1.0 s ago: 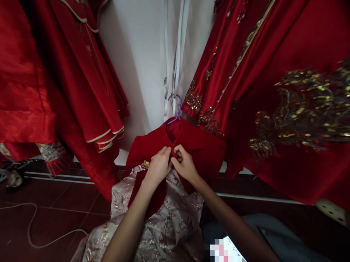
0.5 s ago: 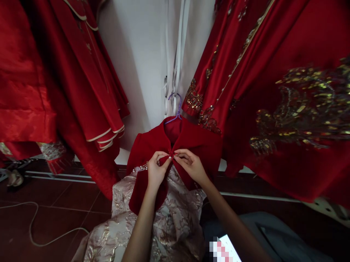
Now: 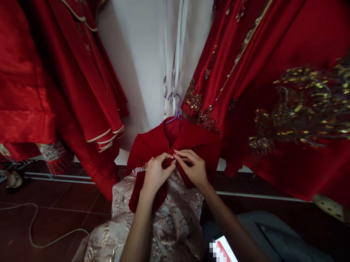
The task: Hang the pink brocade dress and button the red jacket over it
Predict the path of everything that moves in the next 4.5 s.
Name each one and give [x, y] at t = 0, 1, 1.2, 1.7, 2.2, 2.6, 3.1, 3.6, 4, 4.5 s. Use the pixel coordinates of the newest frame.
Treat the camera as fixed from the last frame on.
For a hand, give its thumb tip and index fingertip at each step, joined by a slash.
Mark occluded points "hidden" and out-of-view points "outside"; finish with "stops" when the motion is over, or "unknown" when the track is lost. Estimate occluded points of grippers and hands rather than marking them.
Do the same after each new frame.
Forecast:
left hand: [174, 162]/[175, 159] [176, 177]/[180, 155] [177, 179]/[178, 156] [176, 167]/[178, 161] [157, 165]/[162, 160] [157, 166]/[156, 166] [149, 167]/[152, 163] [149, 167]/[149, 161] [153, 166]/[151, 160] [153, 165]/[151, 161]
right hand: [178, 158]/[175, 152] [178, 168]/[184, 150] [180, 179]/[188, 160] [195, 166]/[196, 163] [162, 170]/[161, 160] [158, 166]/[162, 159] [158, 162]/[162, 157] [158, 161]/[160, 155] stops

